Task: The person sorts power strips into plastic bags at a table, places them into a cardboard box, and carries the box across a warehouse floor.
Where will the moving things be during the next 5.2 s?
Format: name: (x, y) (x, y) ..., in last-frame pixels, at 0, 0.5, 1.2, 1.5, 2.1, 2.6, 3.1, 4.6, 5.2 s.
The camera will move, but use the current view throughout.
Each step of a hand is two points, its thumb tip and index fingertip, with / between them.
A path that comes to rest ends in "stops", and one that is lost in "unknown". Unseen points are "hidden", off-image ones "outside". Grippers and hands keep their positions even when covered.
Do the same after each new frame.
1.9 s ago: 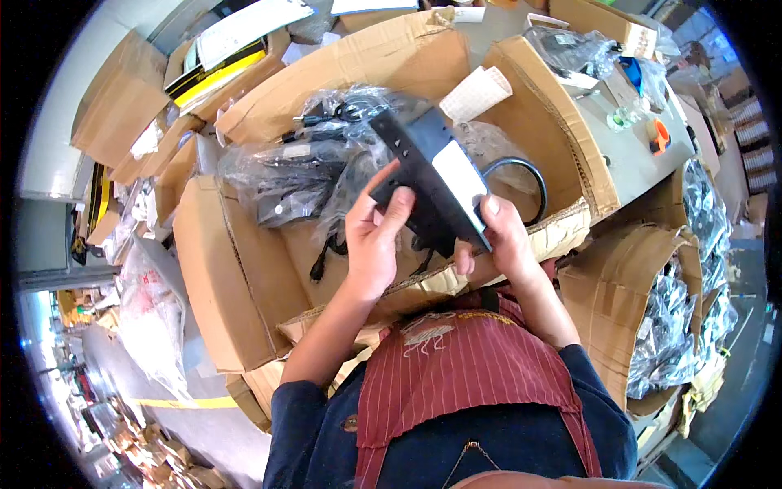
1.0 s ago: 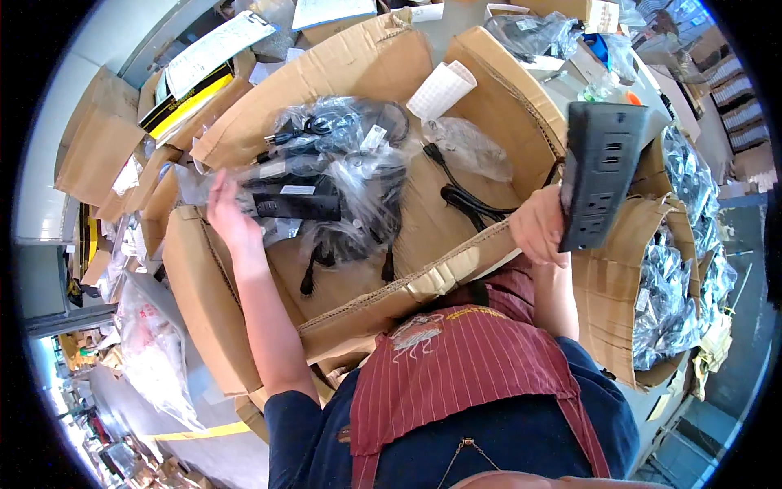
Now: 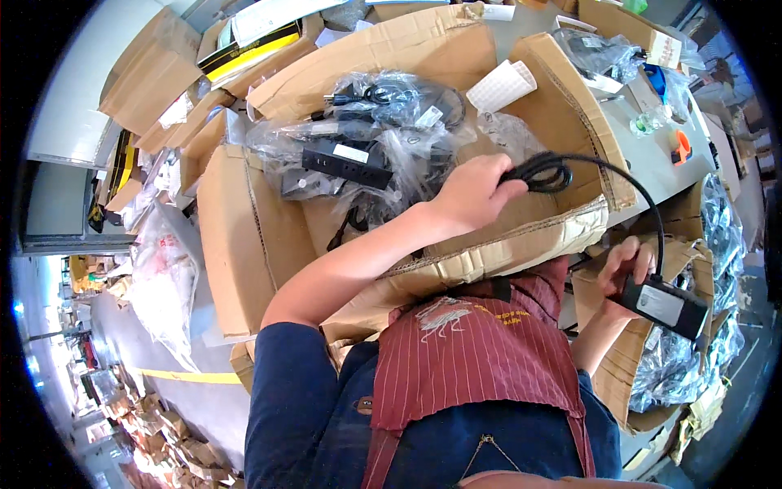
black power strip with coiled cord: (661, 304) (620, 302) (612, 252) (622, 231) (535, 269) (555, 120) (527, 163) (539, 266) (574, 301)
left hand: (519, 188)/(506, 176) (550, 209)/(540, 187) (578, 269)/(540, 168) (539, 202)/(527, 161) (483, 136)/(482, 106) (506, 158)/(495, 87) (516, 234)/(552, 233) (500, 342)/(521, 331) (557, 338)/(575, 355)
right hand: (673, 278)/(638, 274) (646, 231)/(623, 247) (623, 255)/(596, 195) (579, 242)/(585, 196) (517, 258)/(525, 184) (569, 167)/(581, 129) (504, 185)/(503, 157) (561, 340)/(497, 225) (556, 353)/(531, 259)

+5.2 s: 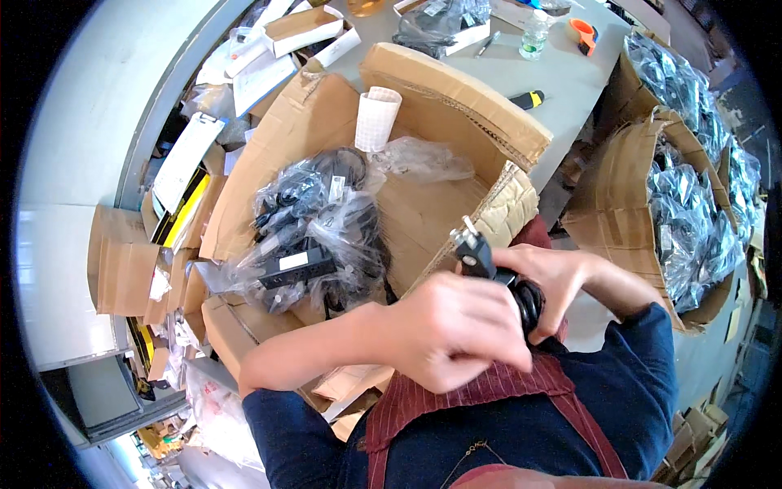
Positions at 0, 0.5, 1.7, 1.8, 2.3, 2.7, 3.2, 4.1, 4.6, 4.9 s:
black power strip with coiled cord: (513, 297) (548, 245) (483, 206) (475, 207) (524, 143) (463, 186) (430, 236) (403, 266) (492, 280) (628, 273)
clear plastic bag: (424, 160) (425, 166) (425, 192) (423, 192) (400, 241) (428, 266) (392, 281) (386, 247) (482, 270) (619, 194)
left hand: (492, 352)/(514, 363) (384, 164)/(383, 152) (369, 204)/(363, 135) (403, 223)/(376, 144) (380, 184)/(375, 178) (383, 198)/(400, 201) (349, 233)/(361, 240) (346, 262)/(362, 238) (345, 279)/(372, 278) (432, 202)/(436, 161)
right hand: (533, 344)/(466, 272) (599, 249)/(548, 194) (530, 149)/(474, 153) (525, 150)/(475, 154) (595, 129)/(541, 115) (505, 256)/(512, 153) (459, 286)/(456, 209) (422, 286)/(403, 223) (520, 324)/(522, 284) (699, 98)/(680, 90)

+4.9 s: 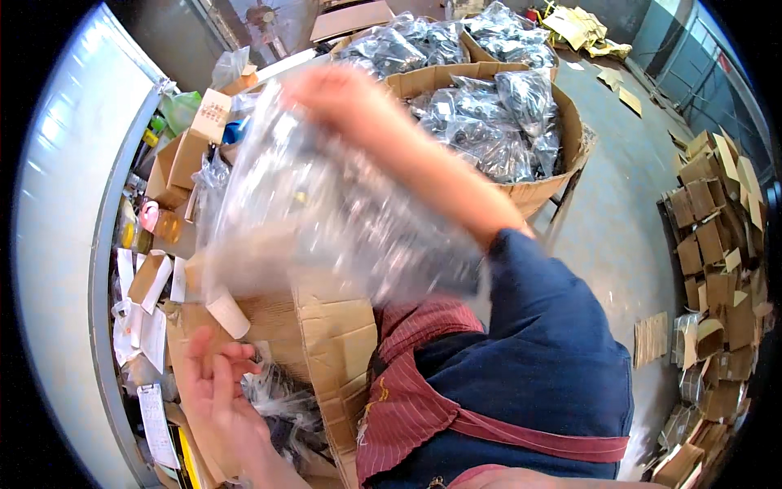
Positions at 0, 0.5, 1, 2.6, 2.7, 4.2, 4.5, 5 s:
black power strip with coiled cord: (397, 244) (428, 129) (415, 111) hidden hidden hidden hidden hidden
clear plastic bag: (336, 214) (423, 122) (414, 105) hidden hidden hidden hidden hidden
curled white sticker sheet: (227, 313) (227, 313) (227, 313) (239, 333) (232, 341) (256, 410) stops
left hand: (211, 356)/(207, 333) (245, 388)/(245, 378) (246, 399)/(244, 390) (264, 409)/(258, 404) (262, 409)/(257, 405) (254, 410)/(251, 408) (257, 407)/(255, 408) (260, 405)/(255, 406)
right hand: (281, 101)/(282, 111) (395, 100)/(390, 98) (407, 124)/(422, 95) (223, 322)/(220, 311) (218, 328)/(215, 319) (254, 397)/(244, 396) (249, 393)/(238, 392) (247, 389)/(241, 392)

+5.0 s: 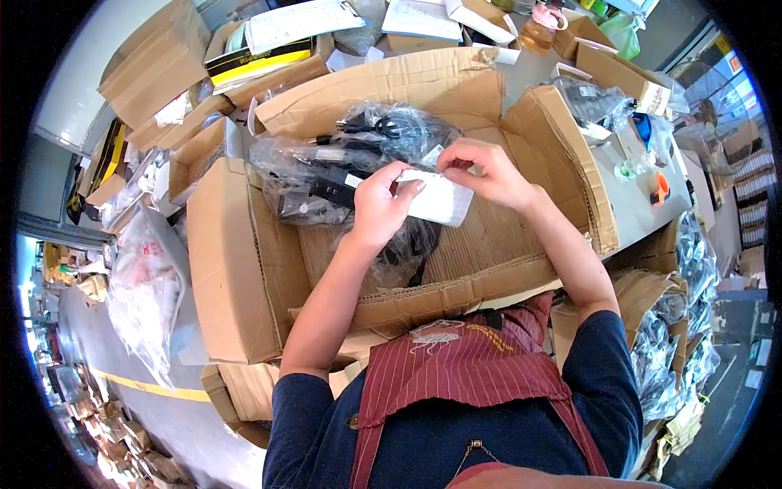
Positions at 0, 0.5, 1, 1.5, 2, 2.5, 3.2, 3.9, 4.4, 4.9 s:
curled white sticker sheet: (436, 198) (437, 209) (432, 204) (486, 222) stops
bagged black power strip: (398, 132) (398, 132) (398, 132) (398, 132) (416, 134) (433, 150) (426, 160) (428, 163) (430, 161) (438, 157)
left hand: (420, 184)/(414, 176) (423, 189)/(419, 184) (415, 180)/(415, 177) (412, 172)/(407, 162) (398, 117)/(378, 89) (475, 104)/(467, 77) (494, 140)/(493, 101) (497, 146)/(499, 108) stops
right hand: (452, 175)/(446, 167) (446, 182)/(441, 173) (451, 167)/(449, 162) (490, 124)/(487, 120) (504, 110)/(502, 107) (541, 94)/(537, 93) (536, 104)/(535, 105) (526, 113)/(526, 112) stops

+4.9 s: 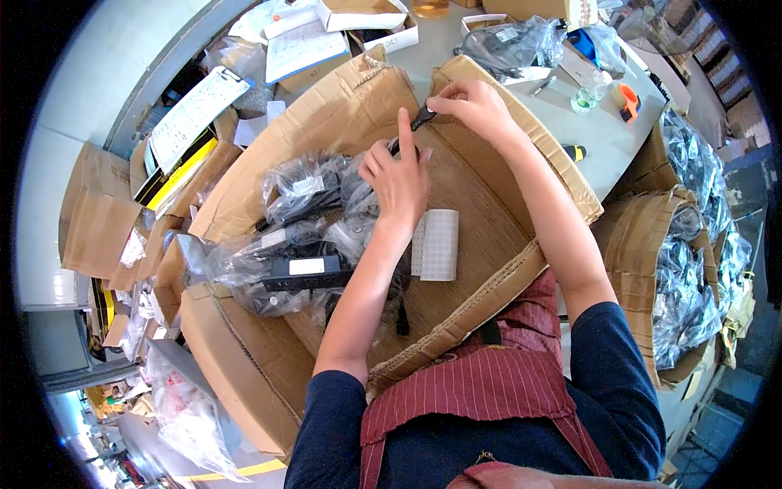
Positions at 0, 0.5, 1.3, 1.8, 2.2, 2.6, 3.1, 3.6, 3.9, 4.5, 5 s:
bagged black power strip: (360, 208) (366, 211) (519, 178) (490, 191) (493, 199) stops
bagged black power strip: (303, 188) (303, 188) (303, 188) (303, 188) (324, 192) (317, 201) (398, 167) (391, 161) (401, 163) (426, 167) (425, 172)
left hand: (425, 154)/(403, 115) (403, 155)/(385, 116) (440, 93)/(424, 78) (447, 155)/(443, 158) (329, 171)/(318, 158) (301, 216)/(296, 188) (387, 165)/(402, 142) (324, 144)/(330, 153) (346, 134)/(356, 132) (372, 128)/(385, 123) (368, 131)/(386, 137)
right hand: (434, 103)/(448, 100) (435, 98)/(432, 99) (585, 48)/(555, 36) (562, 49)/(526, 38) (553, 48)/(514, 34) (532, 44)/(498, 38) (527, 48)/(498, 44) (525, 49)/(497, 43) (520, 50)/(493, 46) (456, 85)/(441, 60) (421, 109)/(413, 88)

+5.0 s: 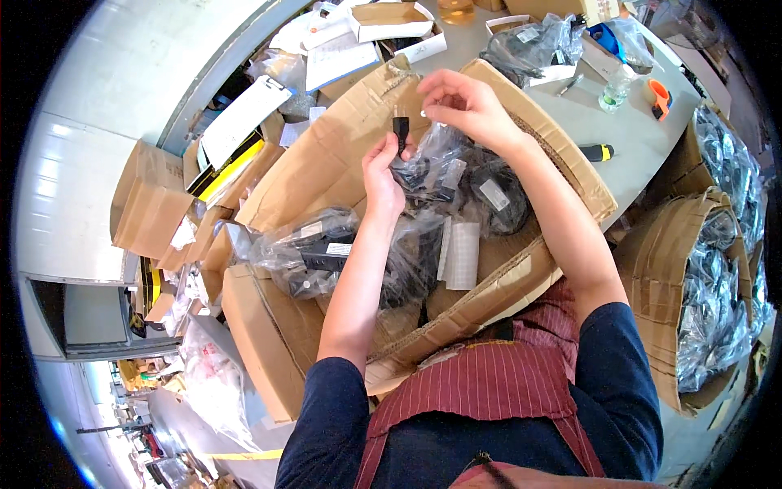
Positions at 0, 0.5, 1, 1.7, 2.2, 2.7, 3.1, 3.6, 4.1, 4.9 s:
black power strip with white label: (328, 256) (328, 256) (328, 256) (328, 256) (328, 256) (328, 256) (328, 256) (365, 227) (401, 222) (380, 217)
left hand: (388, 133)/(406, 138) (378, 135)/(398, 135) (390, 133)/(411, 136) (396, 131)/(419, 138) (401, 137)/(424, 144) (395, 173)/(381, 161) (391, 232)/(383, 230) (293, 223)/(299, 215) (384, 225)/(392, 197) (371, 175)/(366, 174)
right hand: (429, 112)/(422, 93) (417, 126)/(410, 106) (418, 126)/(411, 105) (418, 124)/(415, 114) (428, 111)/(443, 103) (445, 79)/(451, 75) (442, 93)/(446, 94) stops

